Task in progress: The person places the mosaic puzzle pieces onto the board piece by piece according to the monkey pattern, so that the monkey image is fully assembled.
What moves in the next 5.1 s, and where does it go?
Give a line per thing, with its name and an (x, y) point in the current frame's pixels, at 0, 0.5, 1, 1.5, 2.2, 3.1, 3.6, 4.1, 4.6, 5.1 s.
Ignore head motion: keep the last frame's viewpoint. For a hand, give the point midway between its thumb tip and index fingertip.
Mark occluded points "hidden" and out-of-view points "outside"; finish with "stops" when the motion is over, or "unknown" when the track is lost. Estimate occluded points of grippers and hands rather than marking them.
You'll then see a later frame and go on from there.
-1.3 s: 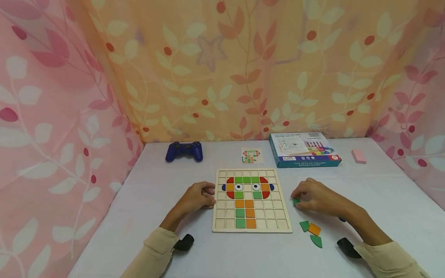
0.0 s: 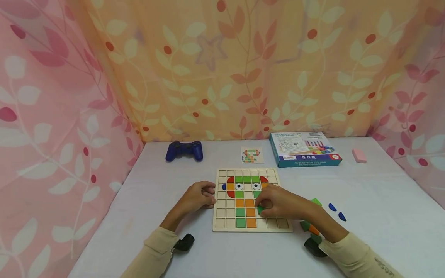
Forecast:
light green square tile: (316, 202) (316, 202) (316, 202) (316, 202) (316, 202) (316, 203) (313, 203) (297, 201) (276, 201) (257, 204)
right hand: (257, 214) (255, 215) (256, 215) (270, 211) (303, 203) (314, 206) (311, 207) (295, 205) (273, 205) (255, 208)

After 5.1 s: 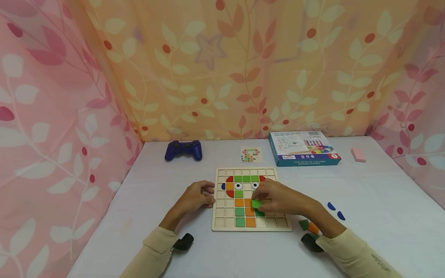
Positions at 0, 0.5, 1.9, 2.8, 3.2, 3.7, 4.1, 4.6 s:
light green square tile: (257, 204) (246, 206) (230, 210) stops
right hand: (254, 207) (243, 210) (228, 214) (235, 210) (258, 202) (282, 208) (294, 218) (296, 221)

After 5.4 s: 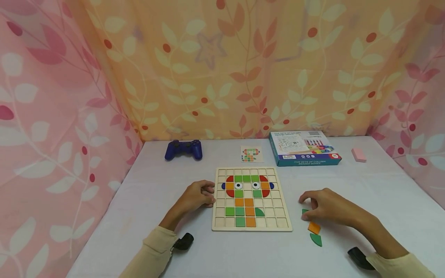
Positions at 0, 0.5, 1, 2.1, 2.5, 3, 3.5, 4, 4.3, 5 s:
dark green quarter-circle tile: (305, 212) (300, 208) (300, 208) (268, 201) (252, 199) (235, 199) (230, 201) stops
right hand: (300, 214) (299, 210) (298, 215) (267, 204) (250, 203) (232, 203) (229, 203) (228, 203) (235, 199) (279, 208)

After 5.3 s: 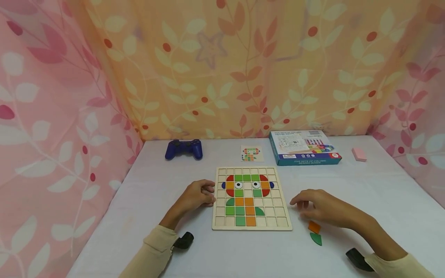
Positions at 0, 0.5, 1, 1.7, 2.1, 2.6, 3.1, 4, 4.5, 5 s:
orange square tile: (314, 227) (314, 227) (316, 228) (317, 226) (311, 219) (287, 212) (264, 210) (236, 216) (232, 218) (230, 221)
right hand: (294, 215) (306, 223) (310, 228) (315, 228) (308, 223) (286, 215) (263, 213) (234, 218) (230, 221) (228, 222)

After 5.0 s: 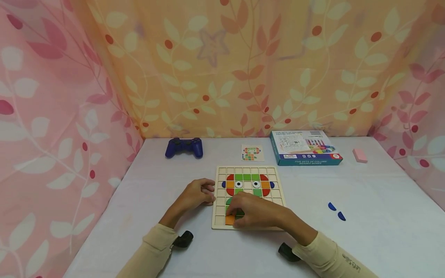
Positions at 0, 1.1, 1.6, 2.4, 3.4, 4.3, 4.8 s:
dark green quarter-circle tile: (316, 240) (316, 240) (316, 240) (316, 240) (314, 235) (268, 213) (245, 214)
right hand: (228, 222) (251, 216) (282, 219) (309, 235) (311, 238) (265, 217) (242, 219)

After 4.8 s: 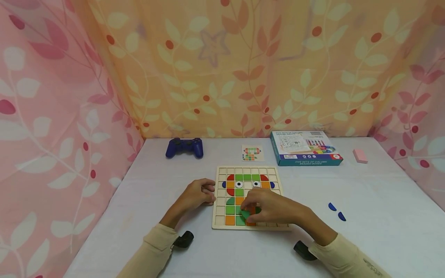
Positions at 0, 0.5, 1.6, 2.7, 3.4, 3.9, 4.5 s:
dark green quarter-circle tile: (245, 214) (232, 216) (220, 219) stops
right hand: (242, 219) (228, 220) (217, 223) (222, 217) (277, 205) (308, 203) (327, 206)

